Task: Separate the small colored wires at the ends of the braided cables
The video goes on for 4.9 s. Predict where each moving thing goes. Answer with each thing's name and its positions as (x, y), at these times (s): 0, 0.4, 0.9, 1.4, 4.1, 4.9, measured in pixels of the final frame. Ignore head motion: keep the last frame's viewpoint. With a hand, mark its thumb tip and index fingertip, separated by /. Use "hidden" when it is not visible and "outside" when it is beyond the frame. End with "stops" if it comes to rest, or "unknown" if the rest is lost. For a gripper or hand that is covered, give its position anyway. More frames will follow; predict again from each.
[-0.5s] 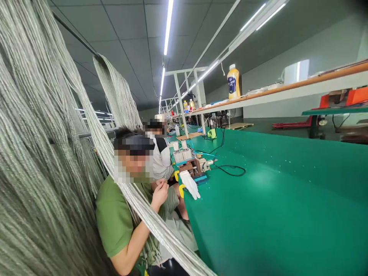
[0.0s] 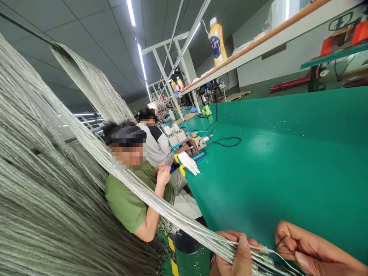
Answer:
bundle of silver braided cables: (162, 208) (167, 214) (204, 230) (206, 230) hidden (198, 226)

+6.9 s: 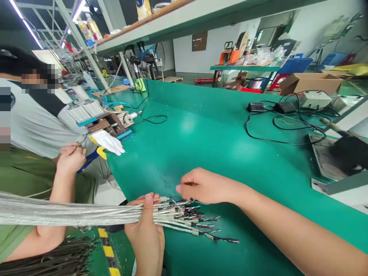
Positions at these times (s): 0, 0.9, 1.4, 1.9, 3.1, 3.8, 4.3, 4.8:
bundle of silver braided cables: (101, 215) hidden hidden (54, 214) stops
single braided cable with colored wires: hidden hidden hidden (134, 198) (145, 191) (140, 191) stops

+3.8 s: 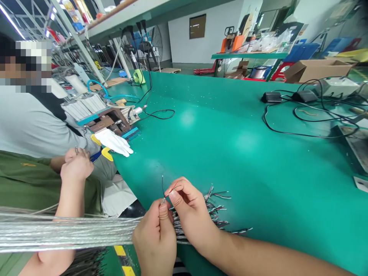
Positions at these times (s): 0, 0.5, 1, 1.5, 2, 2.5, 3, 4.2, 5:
single braided cable with colored wires: (164, 202) (164, 200) (162, 203) (163, 202) (158, 202) (154, 203) (157, 204) (163, 212) (158, 208)
left hand: (164, 205)/(169, 211) (165, 203)/(165, 195) (164, 204)/(164, 198) (165, 204)/(166, 202) (158, 203)/(161, 200) (154, 200)/(159, 201) (155, 202)/(163, 205) (169, 210)/(161, 210) (164, 206)/(157, 207)
right hand: (170, 190)/(169, 199) (167, 191)/(168, 200) (166, 198)/(167, 199) (168, 201)/(166, 201) (167, 193)/(169, 193) (165, 195)/(167, 199) (169, 188)/(170, 192) (166, 196)/(170, 205) (162, 203)/(168, 208)

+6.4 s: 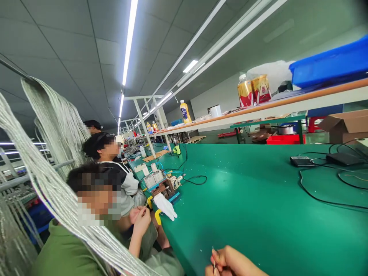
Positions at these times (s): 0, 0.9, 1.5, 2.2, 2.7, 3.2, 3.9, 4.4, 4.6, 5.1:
single braided cable with colored wires: (214, 266) (218, 264) (220, 263) (212, 262) (211, 263) (213, 267) (213, 273) (209, 259) (207, 264) (210, 268)
left hand: (142, 207)/(144, 210) (205, 258)/(205, 259) (222, 272)/(219, 273) (212, 267)/(220, 275) (212, 270)/outside (210, 275)/outside (213, 275)/outside (211, 265)/(212, 269) (211, 263)/(210, 268) (215, 266)/(214, 274)
right hand: (209, 255)/(219, 266) (219, 248)/(222, 249) (221, 239)/(223, 235) (215, 258)/(210, 257) (215, 258)/(218, 260) (213, 257)/(217, 259) (220, 202)/(226, 212) (211, 245)/(212, 250) (211, 258)/(210, 261) (210, 261)/(214, 265)

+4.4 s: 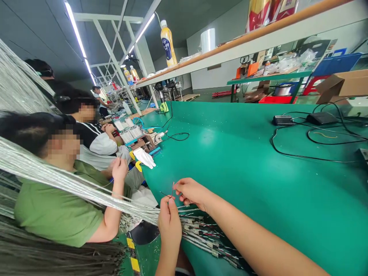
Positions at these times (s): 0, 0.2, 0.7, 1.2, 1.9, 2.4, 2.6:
single braided cable with colored wires: (171, 196) (170, 200) (172, 201) (174, 201) (182, 203) stops
left hand: (172, 201)/(174, 202) (172, 199)/(172, 201) (176, 200)/(175, 204) (174, 202)/(175, 207) (183, 204)/(183, 209) stops
right hand: (175, 188)/(175, 191) (173, 196)/(172, 198) (173, 197)/(175, 200) (175, 190)/(176, 192) (188, 190)/(187, 194) (184, 194)/(185, 196) (184, 198)/(184, 198)

